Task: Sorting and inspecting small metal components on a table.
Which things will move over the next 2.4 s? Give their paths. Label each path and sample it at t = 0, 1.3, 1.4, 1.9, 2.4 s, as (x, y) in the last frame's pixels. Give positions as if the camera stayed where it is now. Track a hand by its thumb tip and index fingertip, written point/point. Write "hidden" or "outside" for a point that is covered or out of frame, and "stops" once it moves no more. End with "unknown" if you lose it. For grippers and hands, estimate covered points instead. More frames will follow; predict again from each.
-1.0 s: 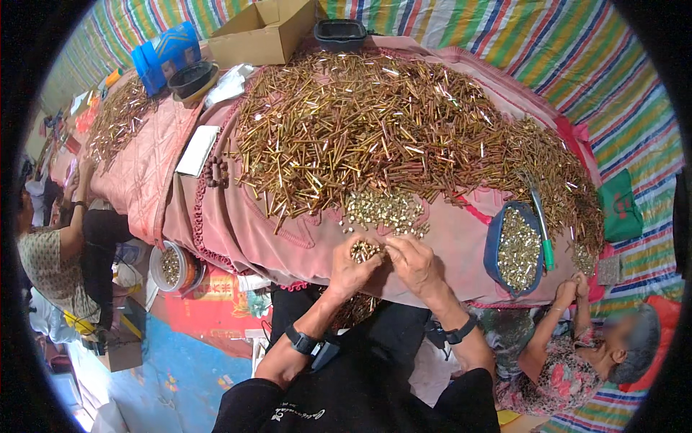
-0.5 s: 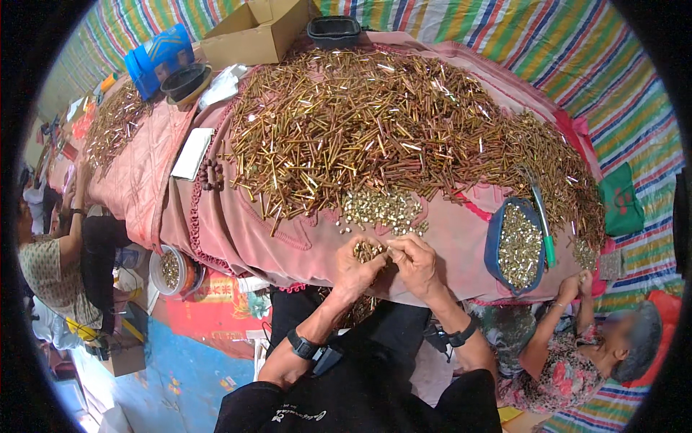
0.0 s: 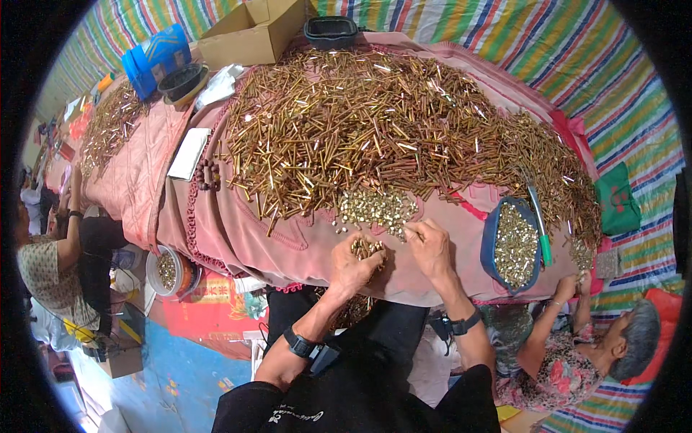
small gold metal cap: (405, 226) (408, 245) (408, 245) (413, 246) (397, 248)
right hand: (408, 233)/(409, 229) (414, 242)/(405, 241) (413, 243)/(405, 240) (420, 244)/(407, 237) (400, 248)/(397, 244)

